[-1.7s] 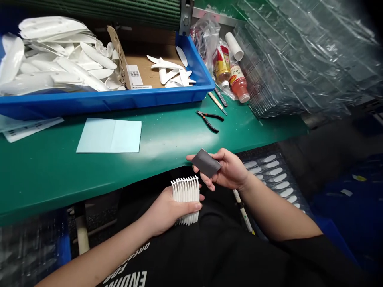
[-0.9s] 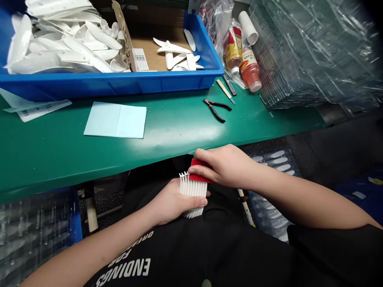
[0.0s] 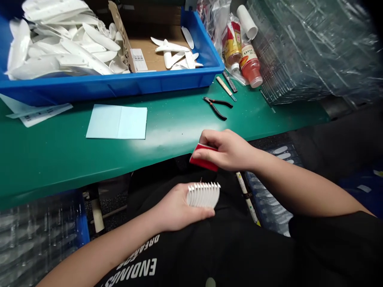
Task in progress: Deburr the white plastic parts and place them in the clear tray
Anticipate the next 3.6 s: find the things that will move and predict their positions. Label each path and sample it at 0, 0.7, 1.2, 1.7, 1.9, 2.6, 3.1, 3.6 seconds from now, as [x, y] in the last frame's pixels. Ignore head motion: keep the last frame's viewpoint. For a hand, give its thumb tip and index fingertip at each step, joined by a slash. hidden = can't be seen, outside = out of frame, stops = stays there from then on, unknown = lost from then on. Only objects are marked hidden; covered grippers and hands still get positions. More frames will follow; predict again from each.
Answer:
stack of white plastic parts: [203, 196] [198, 196] [197, 204] [197, 201] [201, 205] [198, 201] stops
red sanding pad: [205, 158] [193, 181] [199, 189] [215, 181] [212, 165] [204, 155] [213, 152] [203, 151]
left hand: [216, 216]/[213, 197] [213, 215]/[211, 196] [210, 215]/[207, 199] [209, 214]/[208, 203] [211, 215]/[213, 200] [209, 211]/[210, 195] stops
right hand: [190, 165]/[205, 161] [178, 181]/[197, 169] [176, 188]/[195, 172] [194, 179]/[209, 169] [196, 175]/[212, 165] [190, 167]/[208, 161] [204, 168]/[220, 163] [193, 171]/[210, 165]

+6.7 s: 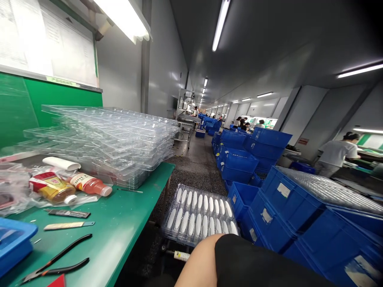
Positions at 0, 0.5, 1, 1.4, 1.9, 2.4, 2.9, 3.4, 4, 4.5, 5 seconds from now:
black-handled cutting pliers: [58, 261] [58, 261] [58, 261] [58, 261] [61, 272] outside outside outside outside outside outside

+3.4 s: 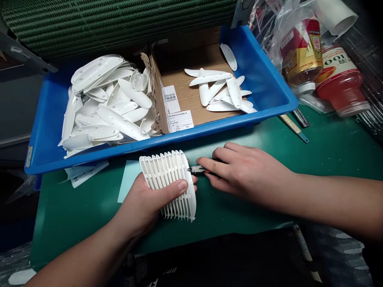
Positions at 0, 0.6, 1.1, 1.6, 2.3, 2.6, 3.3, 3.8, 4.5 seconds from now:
stack of white plastic parts: [169, 185] [165, 177] [167, 181] [167, 181] [167, 181] [167, 182] [170, 182] [169, 179] [171, 178]
black-handled cutting pliers: [205, 171] [210, 166] [204, 168] [206, 164] [204, 169] [203, 169] [206, 166] [205, 170] [211, 158]
white oval plastic part: hidden [191, 174] [219, 184] stops
left hand: [191, 180]/[189, 171] [187, 176]/[181, 156] [188, 179]/[183, 161] [188, 177]/[186, 162] [189, 180]/[182, 154] [190, 183]/[183, 155] [193, 176]/[183, 157] [191, 174]/[183, 165] [190, 168]/[185, 159]
right hand: [209, 175]/[202, 164] [210, 170]/[200, 156] [205, 172]/[195, 159] [206, 170]/[196, 157] [203, 175]/[192, 159] [202, 175]/[194, 160] [202, 171]/[193, 155] [201, 175]/[192, 158] [206, 163]/[196, 146]

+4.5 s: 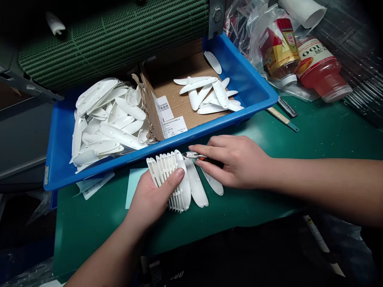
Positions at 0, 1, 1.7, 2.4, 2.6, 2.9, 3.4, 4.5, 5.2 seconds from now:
black-handled cutting pliers: [202, 158] [198, 170] [199, 165] [198, 169] [198, 169] [198, 169] [196, 171] [197, 171] [198, 165]
left hand: [185, 168]/[182, 162] [187, 174]/[179, 159] [186, 172]/[180, 161] [194, 179]/[184, 155] [194, 176]/[181, 154] [190, 172]/[179, 153] [189, 173]/[180, 157] [187, 171]/[179, 156] [184, 168]/[176, 152]
right hand: [200, 163]/[190, 149] [197, 175]/[188, 161] [198, 171]/[188, 158] [198, 174]/[189, 160] [197, 174]/[189, 161] [197, 174]/[191, 161] [196, 175]/[192, 165] [197, 174]/[193, 164] [196, 171]/[186, 156]

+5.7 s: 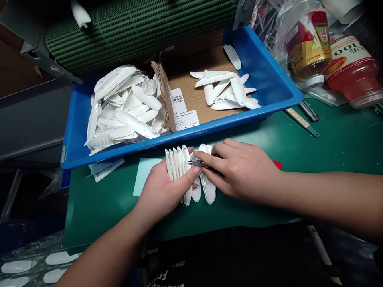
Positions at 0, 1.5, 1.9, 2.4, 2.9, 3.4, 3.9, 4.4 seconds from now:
stack of white plastic parts: [179, 173] [170, 170] [173, 171] [176, 172] [175, 171] [169, 164] [175, 168] [178, 168]
black-handled cutting pliers: [205, 164] [212, 152] [208, 160] [202, 167] [200, 166] [210, 155] [203, 166] [202, 169]
left hand: [201, 164]/[190, 149] [188, 153]/[184, 148] [189, 166]/[187, 147] [190, 168]/[188, 149] [191, 166]/[186, 146] [189, 157]/[182, 146] [194, 168]/[190, 151] [194, 172]/[190, 153]
right hand: [205, 169]/[198, 154] [208, 157]/[200, 143] [206, 166]/[198, 152] [201, 173]/[196, 158] [201, 172]/[195, 158] [207, 160]/[199, 145] [201, 173]/[194, 155] [201, 174]/[194, 158]

